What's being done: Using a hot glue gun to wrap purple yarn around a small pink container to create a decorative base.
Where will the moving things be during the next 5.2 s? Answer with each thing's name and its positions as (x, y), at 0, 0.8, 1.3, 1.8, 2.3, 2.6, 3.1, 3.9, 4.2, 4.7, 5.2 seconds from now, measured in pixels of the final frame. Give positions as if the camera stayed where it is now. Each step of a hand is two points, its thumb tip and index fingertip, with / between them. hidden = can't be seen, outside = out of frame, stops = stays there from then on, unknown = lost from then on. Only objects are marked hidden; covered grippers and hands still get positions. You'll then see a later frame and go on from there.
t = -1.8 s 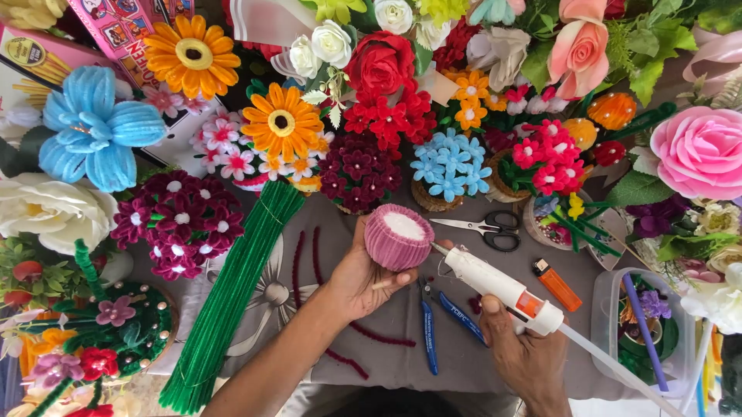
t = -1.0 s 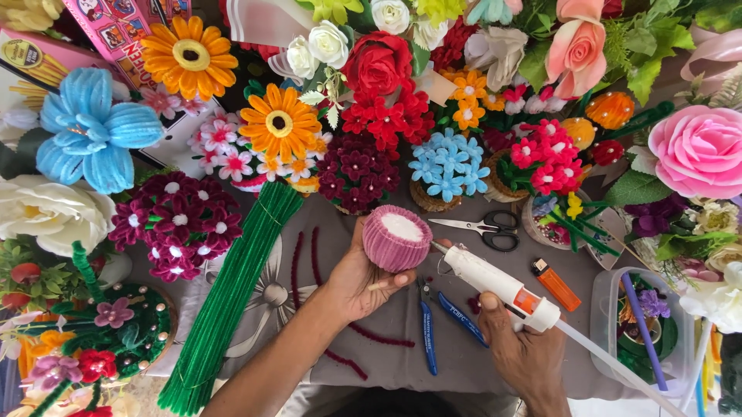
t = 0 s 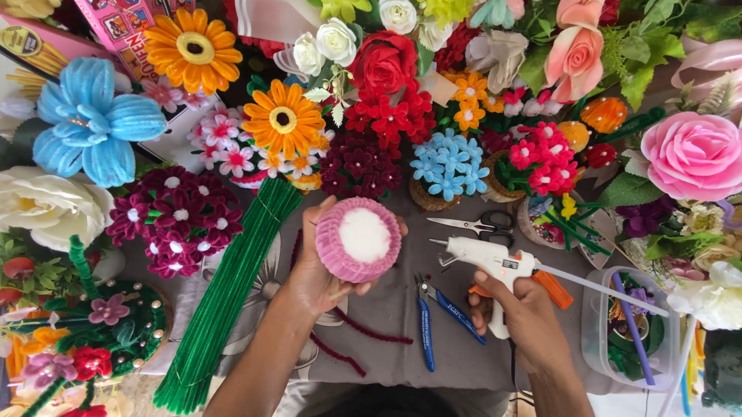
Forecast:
small pink ribbed container: (358, 240) (335, 228) (318, 214) (307, 202) (314, 229) (325, 225) (410, 223) (429, 222) stops
white hot glue gun: (492, 264) (447, 251) (445, 251) (458, 258) stops
dark purple pipe cleaner: (351, 323) (351, 323) (351, 323) (351, 323) (338, 286) (348, 325) (516, 298) (480, 266) (474, 264) (466, 264) (463, 264)
left hand: (325, 198)/(394, 235) (291, 187)/(346, 238) (274, 180)/(329, 199) (261, 171)/(321, 181) (266, 178)/(335, 225) (287, 188)/(343, 202) (395, 202)/(416, 182) (416, 213)/(436, 187) (417, 217)/(430, 184) (425, 223)/(432, 187) (428, 224)/(433, 189)
right hand: (474, 272)/(478, 295) (438, 252)/(448, 298) (447, 266)/(485, 308) (347, 295)/(348, 285) (317, 287)/(323, 286) (337, 325)/(349, 330) (523, 319)/(523, 302) (482, 275)/(492, 270) (474, 271)/(481, 264) (465, 273)/(472, 265) (460, 270)/(467, 266)

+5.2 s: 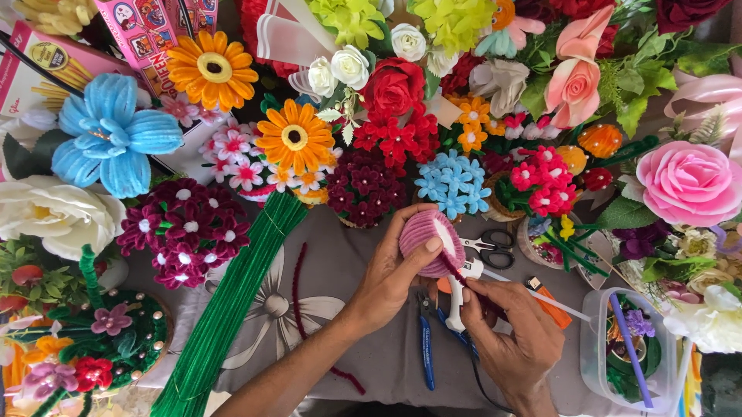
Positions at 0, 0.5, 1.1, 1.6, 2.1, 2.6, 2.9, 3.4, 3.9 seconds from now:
dark purple pipe cleaner: (466, 283) (466, 283) (464, 282) (462, 281) (459, 282) (454, 277) stops
left hand: (434, 243)/(438, 209) (434, 241)/(441, 213) (434, 242)/(441, 217) (430, 239)/(440, 223) (419, 233)/(439, 223) (413, 228)/(440, 228) (411, 227)/(445, 231) (404, 224)/(439, 234) (403, 224)/(446, 235)
right hand: (464, 289)/(470, 285) (464, 289)/(468, 283) (460, 288)/(467, 284) (458, 289)/(465, 283) (459, 293)/(463, 285) (457, 287)/(456, 282) stops

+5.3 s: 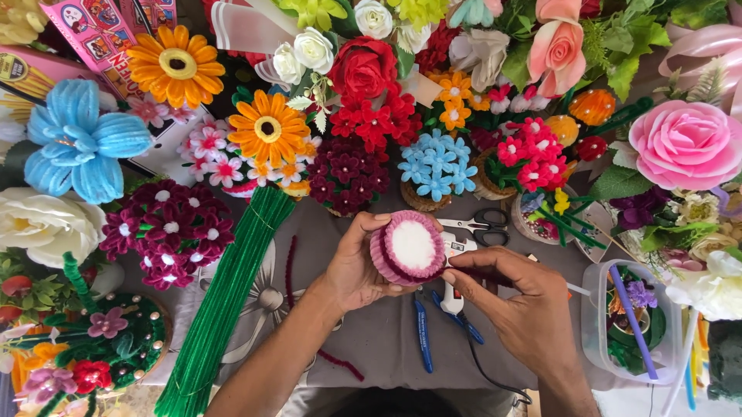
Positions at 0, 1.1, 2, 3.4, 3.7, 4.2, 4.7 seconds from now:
small pink ribbed container: (408, 248) (408, 252) (408, 252) (436, 248) (442, 253) (438, 253) (437, 249)
dark purple pipe cleaner: (431, 276) (429, 280) (426, 283) (454, 249) (465, 261) stops
left hand: (386, 218)/(433, 230) (390, 221)/(434, 237) (393, 217)/(431, 246) (415, 232)/(440, 225) (429, 249)/(433, 230) (436, 258)/(429, 229) (446, 276)/(431, 229)
right hand: (451, 277)/(449, 263) (447, 276)/(447, 267) (445, 280)/(446, 267) (447, 284)/(461, 227) (452, 276)/(464, 247) (458, 267)/(463, 251) (456, 263)/(460, 250)

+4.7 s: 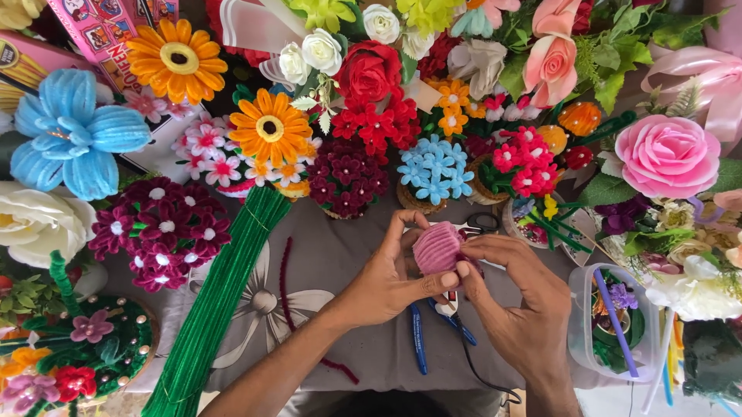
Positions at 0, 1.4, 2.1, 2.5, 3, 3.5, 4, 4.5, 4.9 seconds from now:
small pink ribbed container: (439, 250) (424, 236) (430, 245) (434, 248) stops
dark purple pipe cleaner: (464, 258) (454, 260) (450, 271) (451, 274) stops
left hand: (449, 276)/(433, 231) (394, 211)/(440, 235) (427, 271)/(427, 210) (442, 282)/(435, 219) (439, 281)/(422, 217) stops
right hand: (460, 264)/(463, 251) (473, 282)/(480, 262) (465, 280)/(466, 274) (459, 283)/(461, 277) (456, 283)/(458, 275) (456, 282)/(459, 276) (455, 281)/(458, 279) (455, 281)/(457, 282) (459, 291)/(462, 276)

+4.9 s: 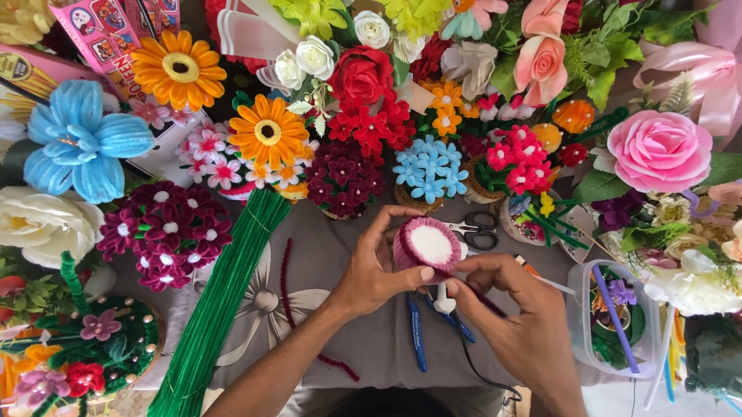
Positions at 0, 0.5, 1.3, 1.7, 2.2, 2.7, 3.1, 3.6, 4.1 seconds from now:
small pink ribbed container: (427, 248) (418, 246) (374, 245) (393, 251) (411, 254) stops
white hot glue gun: (444, 295) (444, 295) (445, 261) (526, 298) (505, 347) (477, 349) (474, 347) (477, 346) (486, 344)
dark purple pipe cleaner: (443, 273) (437, 291) (325, 312) (376, 313) (414, 313) (431, 308) stops
left hand: (431, 272)/(421, 218) (397, 248)/(418, 223) (331, 239)/(395, 219) (361, 248)/(411, 218) (388, 264)/(417, 222) (396, 267)/(415, 216) stops
right hand: (453, 285)/(456, 271) (454, 309)/(468, 297) (457, 285)/(464, 284) (520, 312)/(519, 268) (504, 351)/(505, 320) (474, 341)/(471, 334) (472, 340)/(470, 340) (472, 345)/(476, 334) (474, 342)/(479, 336)

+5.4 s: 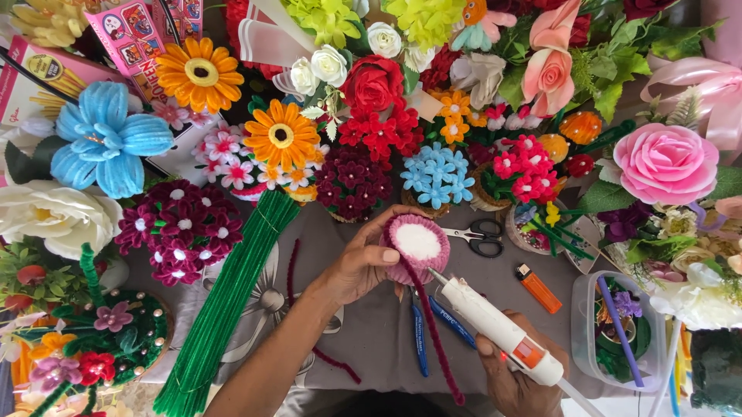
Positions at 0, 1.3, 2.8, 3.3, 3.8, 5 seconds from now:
white hot glue gun: (500, 329) (500, 327) (499, 321) (498, 318) (498, 315) (497, 309)
dark purple pipe cleaner: (425, 303) (415, 304) (388, 300) (375, 298) (359, 291) (328, 255)
left hand: (398, 258)/(422, 219) (395, 253)/(423, 223) (384, 240)/(416, 231) (379, 234)/(419, 250) (380, 226)/(423, 241) (374, 212)/(431, 248)
right hand: (480, 338)/(487, 337) (480, 337)/(488, 328) (482, 335)/(491, 331) (479, 330)/(492, 325) (478, 329)/(491, 323) (475, 324)/(486, 313)

